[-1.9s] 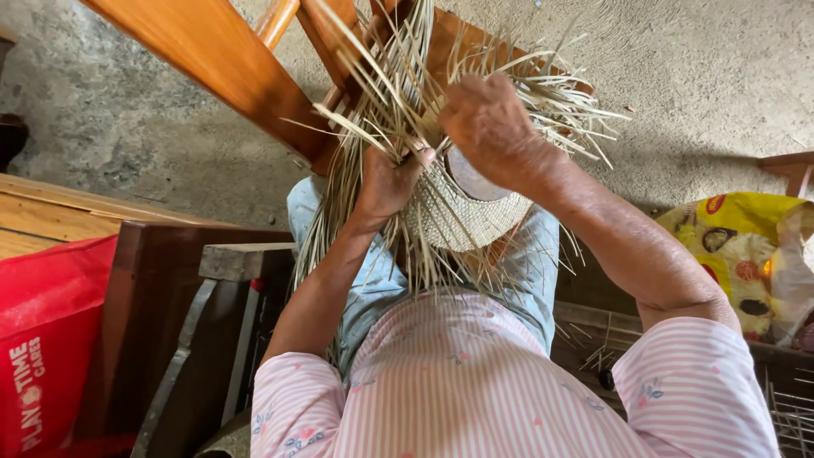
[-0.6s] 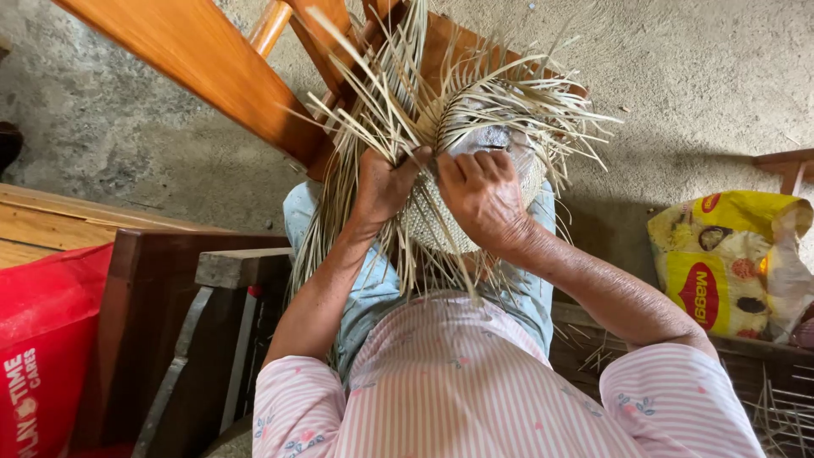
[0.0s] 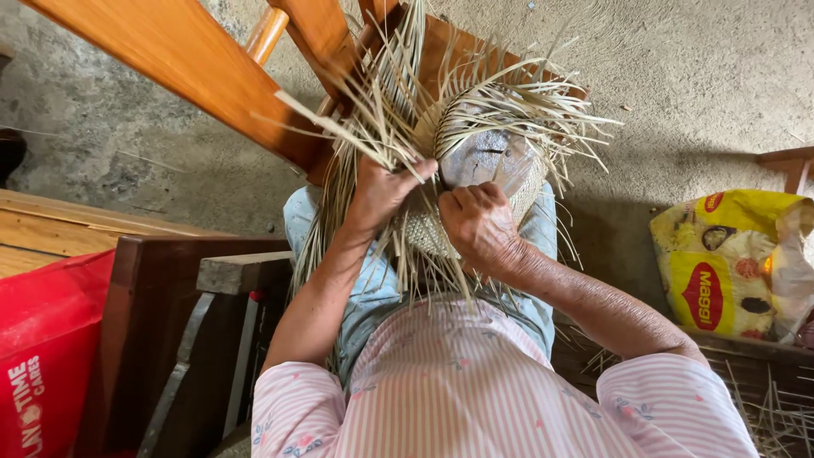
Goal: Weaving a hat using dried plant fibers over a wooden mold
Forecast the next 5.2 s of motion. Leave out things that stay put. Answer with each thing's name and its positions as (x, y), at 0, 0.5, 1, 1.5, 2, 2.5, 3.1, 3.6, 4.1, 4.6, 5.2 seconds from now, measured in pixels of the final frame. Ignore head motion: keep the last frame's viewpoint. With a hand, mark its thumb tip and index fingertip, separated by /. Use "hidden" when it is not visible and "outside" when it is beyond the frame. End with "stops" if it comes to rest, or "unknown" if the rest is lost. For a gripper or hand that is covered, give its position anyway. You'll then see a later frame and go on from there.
partly woven straw hat on a wooden mold: (471, 163) (469, 171) (468, 174) (466, 168) (464, 171) (469, 173) (463, 180) (460, 184) (444, 195) (460, 190) (463, 186)
left hand: (434, 158)/(422, 149) (425, 170)/(420, 168) (433, 160)/(427, 163) (431, 168)/(425, 173) (390, 145)/(378, 141) (393, 181)/(396, 194) (385, 260)/(378, 258) (283, 266)/(296, 284) (339, 243)/(344, 255) (407, 228)/(387, 226) (371, 224)/(374, 240)
right hand: (447, 205)/(449, 210) (508, 276)/(502, 280) (520, 294)/(521, 301) (466, 194)/(460, 199) (439, 241)/(435, 241) (419, 262)/(410, 263) (382, 260)/(352, 230) (468, 182)/(466, 184) (380, 230)/(367, 223) (383, 223)/(385, 220) (398, 220)/(399, 222)

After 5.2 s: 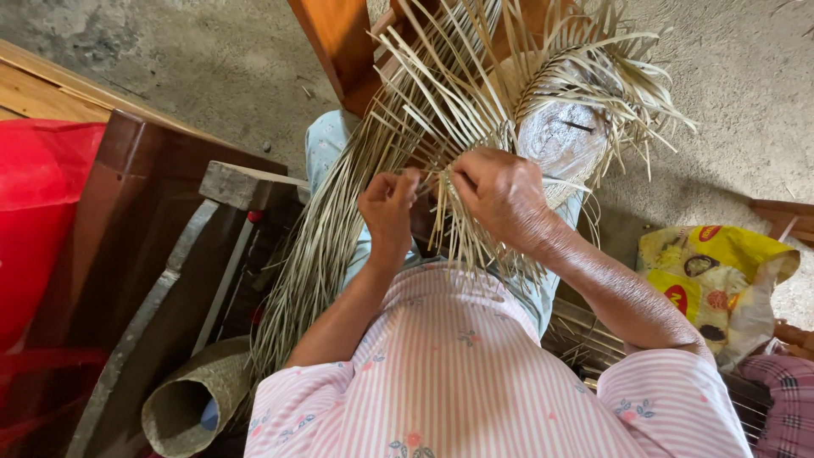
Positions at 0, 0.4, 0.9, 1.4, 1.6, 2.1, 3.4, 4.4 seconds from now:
partly woven straw hat on a wooden mold: (534, 153) (535, 154) (529, 139) (543, 137) (542, 139) (543, 136) (534, 146) (538, 145)
left hand: (417, 168)/(413, 186) (429, 166)/(434, 163) (432, 169)/(433, 173) (430, 166)/(429, 167) (431, 167)/(431, 169) (433, 167)/(436, 174) (442, 177)/(441, 178) (456, 161)/(450, 173)
right hand: (455, 172)/(455, 174) (457, 160)/(460, 164) (593, 41)/(606, 52) (506, 143)/(525, 144) (509, 143)/(525, 145) (497, 159)/(517, 128) (439, 168)/(443, 171) (453, 157)/(457, 165)

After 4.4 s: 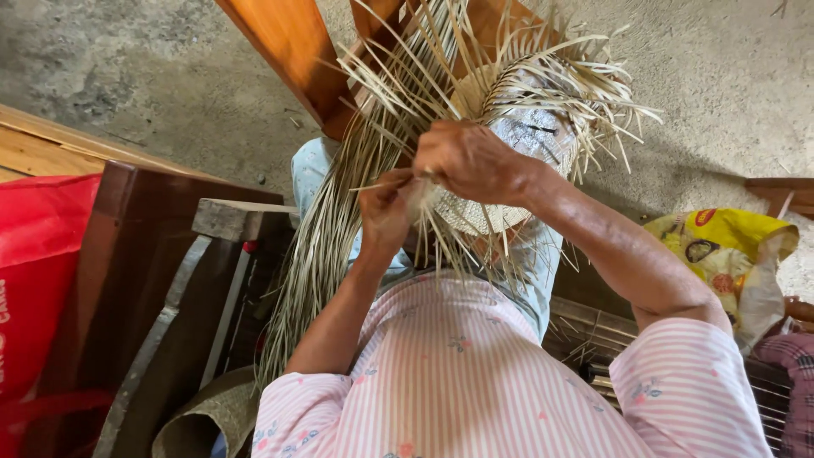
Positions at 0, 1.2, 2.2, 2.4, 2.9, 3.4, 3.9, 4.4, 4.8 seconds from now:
left hand: (427, 175)/(423, 188) (434, 170)/(432, 171) (438, 161)/(439, 169) (437, 160)/(440, 167) (437, 160)/(436, 157) (434, 160)/(426, 171) (440, 153)/(442, 151) (450, 152)/(442, 156) (462, 145)/(456, 153)
right hand: (423, 172)/(428, 179) (433, 155)/(434, 170) (438, 164)/(443, 166) (436, 163)/(443, 163) (428, 146)/(434, 150) (428, 140)/(446, 149) (440, 153)/(457, 162) (438, 133)/(443, 138) (445, 139)/(443, 143)

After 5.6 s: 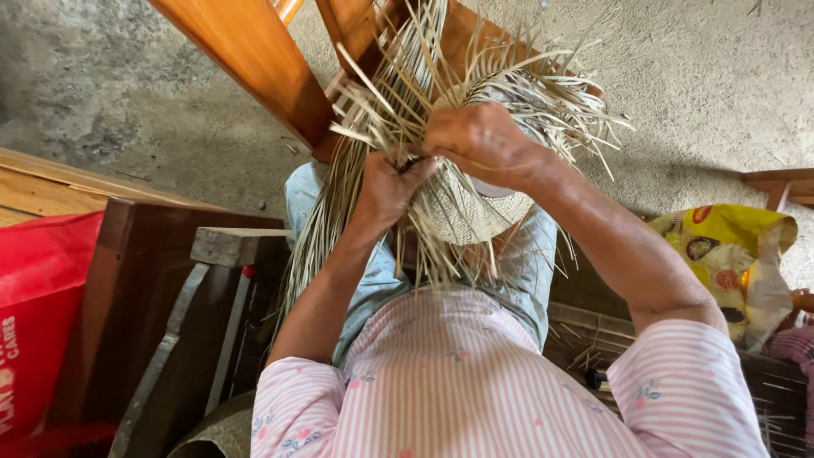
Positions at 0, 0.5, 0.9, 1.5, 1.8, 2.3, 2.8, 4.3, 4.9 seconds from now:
left hand: (436, 158)/(433, 164) (429, 158)/(427, 170) (438, 152)/(438, 172) (450, 147)/(430, 171) (444, 148)/(430, 168) (431, 175)/(413, 157) (380, 196)/(380, 217) (336, 216)/(338, 225) (370, 217)/(366, 220)
right hand: (415, 149)/(432, 153) (434, 165)/(441, 153) (453, 171)/(452, 182) (517, 260)/(507, 257) (515, 269)/(514, 275) (527, 195)/(524, 202) (413, 227)/(397, 223) (412, 193)/(414, 190) (409, 189)/(411, 193)

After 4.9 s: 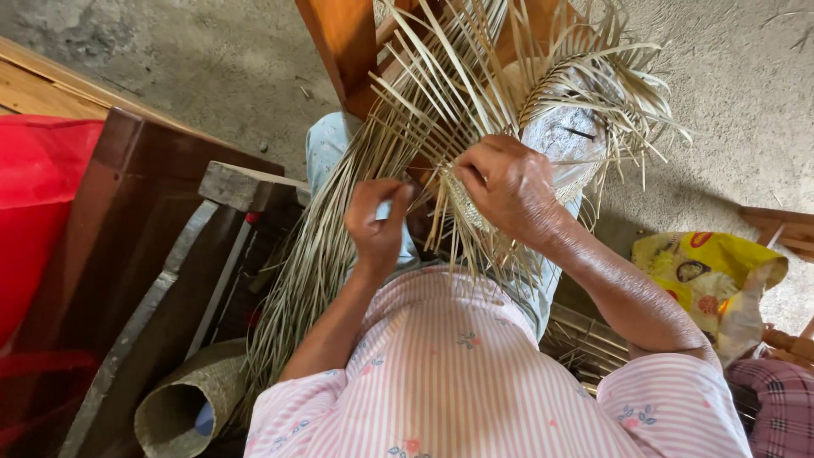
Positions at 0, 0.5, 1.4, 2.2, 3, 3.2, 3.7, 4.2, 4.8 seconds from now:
left hand: (408, 185)/(403, 187) (435, 170)/(440, 165) (440, 170)/(440, 166) (441, 168)/(442, 171) (443, 171)/(449, 173) (446, 174)/(449, 175) (450, 168)/(449, 176) (449, 160)/(452, 166) (453, 153)/(452, 161)
right hand: (460, 163)/(461, 168) (461, 158)/(460, 160) (482, 155)/(508, 160) (485, 162)/(506, 148) (447, 182)/(442, 175) (441, 175)/(440, 167) (452, 167)/(450, 169) (456, 167)/(460, 168) (463, 151)/(463, 161)

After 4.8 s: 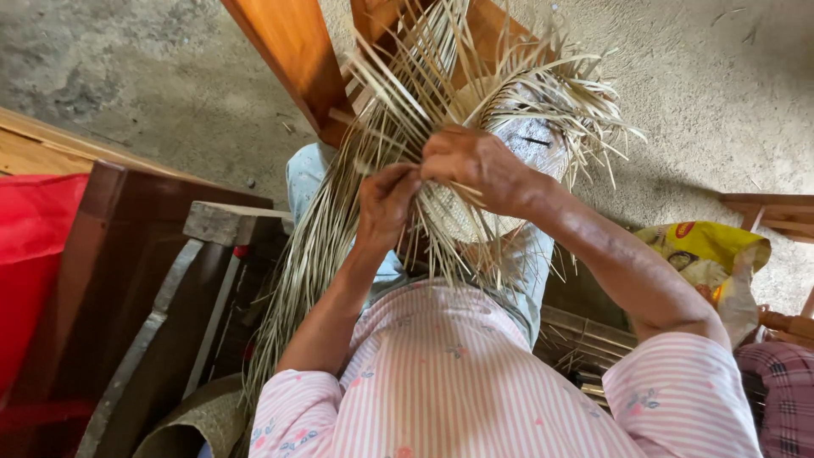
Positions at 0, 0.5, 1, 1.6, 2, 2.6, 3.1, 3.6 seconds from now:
left hand: (419, 172)/(420, 180) (430, 175)/(425, 181) (434, 169)/(419, 187) (440, 166)/(429, 177) (438, 166)/(433, 171) (435, 158)/(435, 174) (435, 155)/(436, 170) (432, 150)/(418, 182)
right hand: (427, 169)/(428, 178) (422, 155)/(426, 163) (421, 154)/(419, 152) (431, 155)/(437, 154) (461, 138)/(460, 129) (479, 138)/(467, 147) (442, 170)/(452, 165) (459, 183)/(454, 179)

